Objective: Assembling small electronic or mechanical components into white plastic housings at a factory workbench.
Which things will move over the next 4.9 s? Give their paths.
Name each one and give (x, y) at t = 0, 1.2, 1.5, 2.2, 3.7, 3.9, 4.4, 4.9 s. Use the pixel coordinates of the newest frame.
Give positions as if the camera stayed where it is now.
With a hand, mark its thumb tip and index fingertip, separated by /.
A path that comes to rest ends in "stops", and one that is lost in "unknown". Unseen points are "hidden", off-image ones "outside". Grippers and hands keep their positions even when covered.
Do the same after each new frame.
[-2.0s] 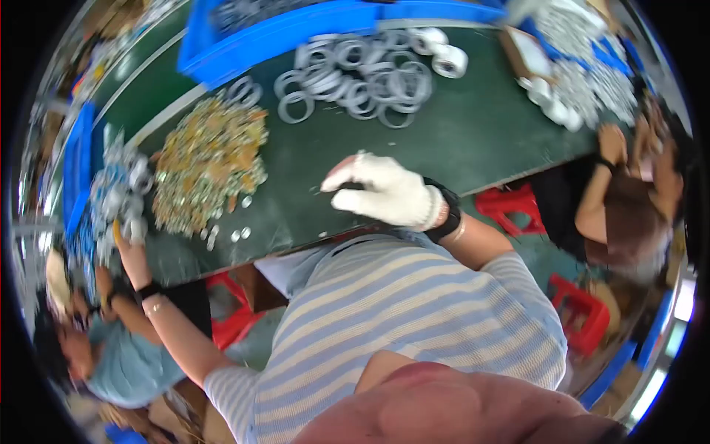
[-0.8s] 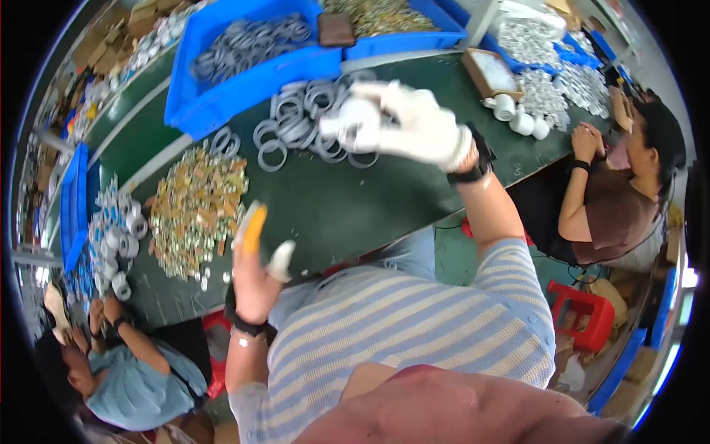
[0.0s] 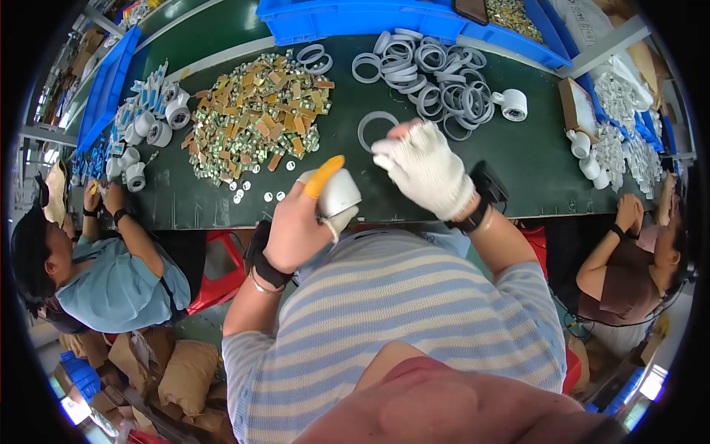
white plastic housing: (336, 191) (367, 163) (368, 166) (396, 190) (414, 206) stops
gray plastic ring: (378, 132) (379, 179) (381, 183) (401, 192) hidden hidden hidden hidden
left hand: (347, 215)/(339, 165) (387, 207)/(351, 133) (388, 211)/(354, 135) (403, 221)/(402, 168) (382, 198)/(381, 179) (385, 201)/(384, 183) (381, 195)/(379, 176) (384, 194)/(382, 178)
right hand: (384, 164)/(381, 153) (412, 175)/(397, 162) (413, 177)/(396, 166) (378, 206)/(384, 158) (410, 188)/(412, 182) (405, 186)/(409, 182) stops

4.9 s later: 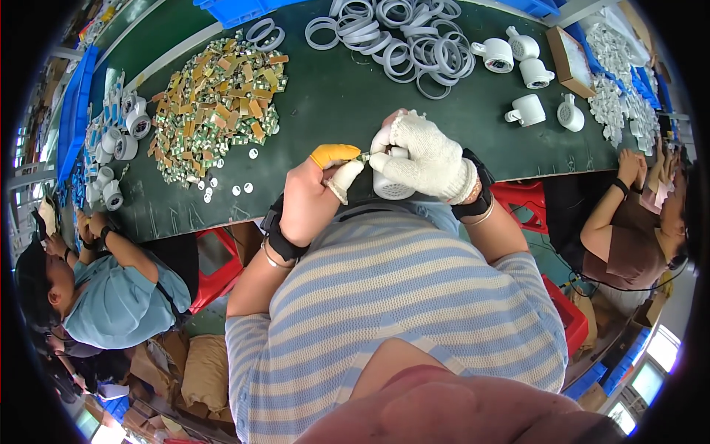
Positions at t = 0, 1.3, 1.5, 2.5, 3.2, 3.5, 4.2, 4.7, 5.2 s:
white plastic housing: (393, 180) (387, 185) (389, 183) (374, 164) (172, 162) (116, 193) stops
white plastic housing: (527, 110) (527, 110) (527, 110) (527, 110) (527, 110) (527, 110) (522, 108) (338, 130) (280, 139)
small green circuit board: (364, 158) (362, 167) (361, 169) (355, 177) hidden hidden hidden hidden hidden
left hand: (356, 170)/(351, 152) (354, 181)/(350, 162) (355, 183)/(351, 164) (351, 184)/(346, 171) (137, 167)/(133, 164) (154, 146)/(130, 134) (299, 139)/(314, 118) (361, 178)/(328, 117) (301, 157)/(269, 118)
right hand: (375, 163)/(379, 155) (376, 170)/(381, 163) (376, 171)/(381, 165) (368, 185)/(374, 174) (391, 179)/(380, 150) (486, 110)/(496, 95) (519, 102)/(541, 102) (326, 157)/(338, 107) (328, 66)/(332, 58)

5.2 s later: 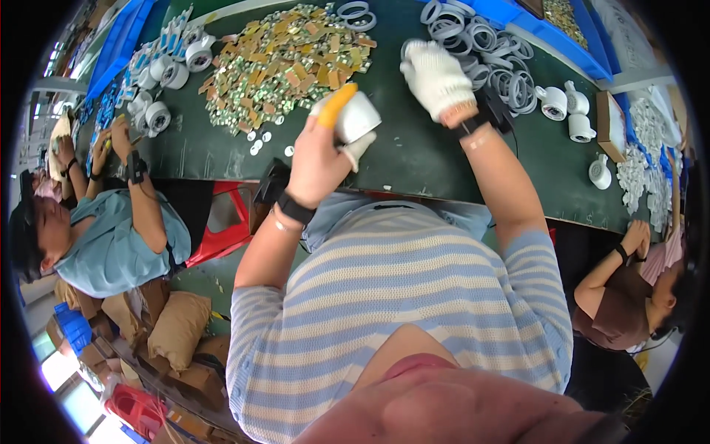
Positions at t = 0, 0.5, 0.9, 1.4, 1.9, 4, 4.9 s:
white plastic housing: (353, 115) (368, 136) (366, 140) (376, 140) (370, 151) (432, 149) (371, 134)
gray plastic ring: hidden hidden hidden hidden hidden (433, 95) (411, 119)
small bunch of gray rings: (356, 16) (353, 18) (355, 18) (370, 16) (450, 62) hidden hidden
left hand: (368, 139)/(351, 92) (385, 155)/(359, 108) (380, 160)/(352, 113) (394, 160)/(368, 114) (384, 177)/(359, 117) (436, 192)/(432, 114) (357, 159)/(380, 120)
right hand: (407, 65)/(413, 59) (369, 20)/(355, 12) (366, 29)/(370, 21) (378, 28)/(382, 19) (447, 80)/(445, 60) (423, 152)/(413, 144) (444, 147)/(436, 117)

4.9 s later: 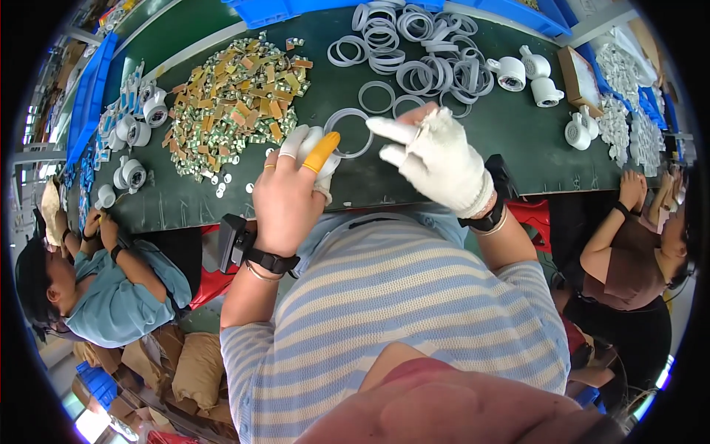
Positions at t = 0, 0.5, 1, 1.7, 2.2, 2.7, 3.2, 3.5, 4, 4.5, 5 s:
white plastic housing: (318, 155) (338, 164) (345, 147) (345, 153) (374, 177) (426, 172) (436, 144) (438, 142) (429, 169) (419, 163) (413, 165)
gray plastic ring: (348, 133) (368, 148) (358, 168) (357, 174) (386, 185) (434, 176) (435, 139) (437, 135) hidden hidden hidden
small green circuit board: hidden hidden hidden hidden hidden hidden (253, 147) (345, 155) (377, 162) (382, 171) (385, 176)
left hand: (312, 182)/(324, 140) (335, 192)/(347, 156) (340, 178)/(331, 124) (366, 204)/(322, 129) (384, 213)/(377, 159) (290, 165)/(276, 140) (268, 151)/(261, 134) (329, 156)/(333, 139) (378, 176)/(368, 151) (373, 184)/(367, 166) (376, 189)/(375, 175)
right hand: (390, 153)/(372, 125) (396, 173)/(388, 152) (388, 174)/(376, 163) (385, 178)/(376, 159) (371, 198)/(371, 144) (417, 147)/(425, 146) (421, 179)/(425, 167) (421, 169)/(423, 157) (405, 173)/(406, 166) (405, 173)/(403, 167) (402, 183)/(402, 175)

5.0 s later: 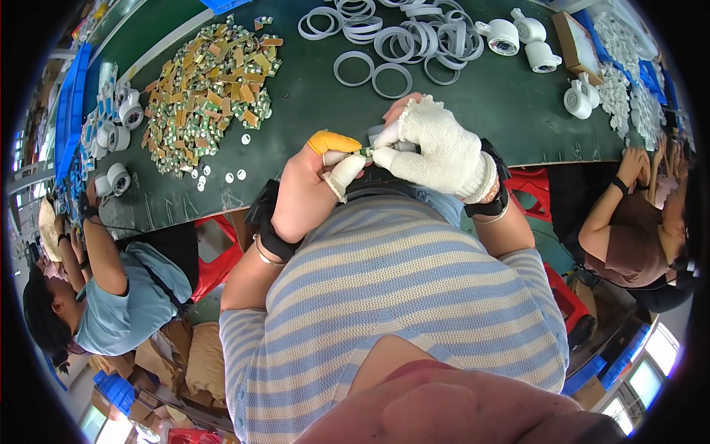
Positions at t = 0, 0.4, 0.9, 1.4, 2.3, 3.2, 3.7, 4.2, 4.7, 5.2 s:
white plastic housing: (393, 140) (384, 142) (304, 141) (119, 145) (115, 186) stops
white plastic housing: hidden hidden (592, 139) (592, 139) (324, 148) (334, 157) (331, 114) (343, 123) (346, 130) (373, 154)
gray plastic ring: (392, 81) (392, 81) (392, 81) (392, 81) (392, 81) (392, 81) (361, 134) (359, 139) (354, 146) (379, 156)
small green circuit board: (366, 152) (363, 159) (253, 123) hidden hidden hidden hidden hidden hidden hidden
left hand: (358, 168)/(356, 152) (357, 170)/(351, 156) (243, 139)/(234, 122) (113, 164)/(103, 147) (308, 148)/(315, 115) (332, 180)/(346, 142) (307, 135)/(318, 85) (365, 176)/(317, 90) (366, 179)/(321, 95) (384, 200)/(377, 142)
right hand: (385, 159)/(384, 150) (377, 166)/(379, 151) (389, 156)/(382, 115) (505, 87)/(510, 75) (385, 145)/(381, 106) (422, 127)/(405, 109) (395, 139)/(384, 129) (380, 153)/(383, 129) (381, 154)/(381, 127) (354, 172)/(353, 126)

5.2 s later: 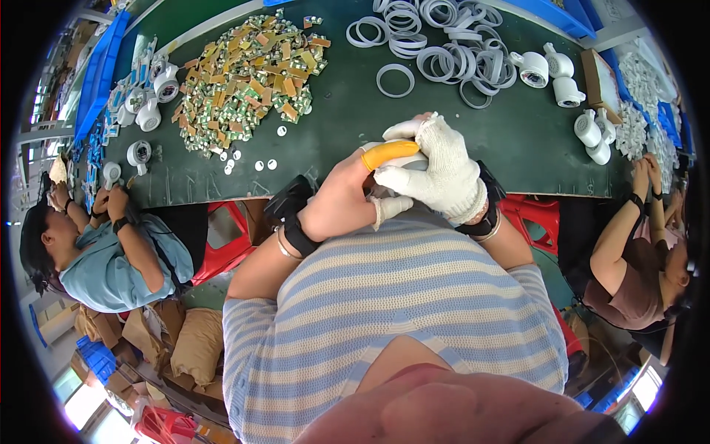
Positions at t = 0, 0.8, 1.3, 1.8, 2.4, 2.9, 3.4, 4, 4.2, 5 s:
white plastic housing: (399, 164) (452, 127) (431, 139) (421, 146) (423, 149) (423, 152) (417, 156) (340, 159) (177, 130) (156, 141)
gray plastic ring: (408, 166) (451, 121) hidden hidden hidden hidden hidden hidden hidden hidden
small green circuit board: hidden (276, 126) (381, 152) (383, 161) (391, 162) (389, 165) (393, 171) (307, 142) hidden hidden
left hand: (409, 207)/(411, 152) (290, 133)/(272, 127) (377, 165)/(381, 143) (388, 175)/(383, 152) (385, 175)/(385, 155) (385, 177)/(387, 163) (384, 180)/(383, 167) (293, 158)/(287, 138) (150, 141)/(147, 132) (292, 124)/(275, 87)
right hand: (386, 176)/(391, 133) (434, 159)/(436, 146) (412, 156)/(413, 155) (408, 165)/(410, 159) (406, 169)/(409, 162) (406, 173)/(408, 163) (405, 179)/(411, 168) (413, 168)/(410, 136) (444, 152)/(439, 136) (573, 117)/(593, 116)

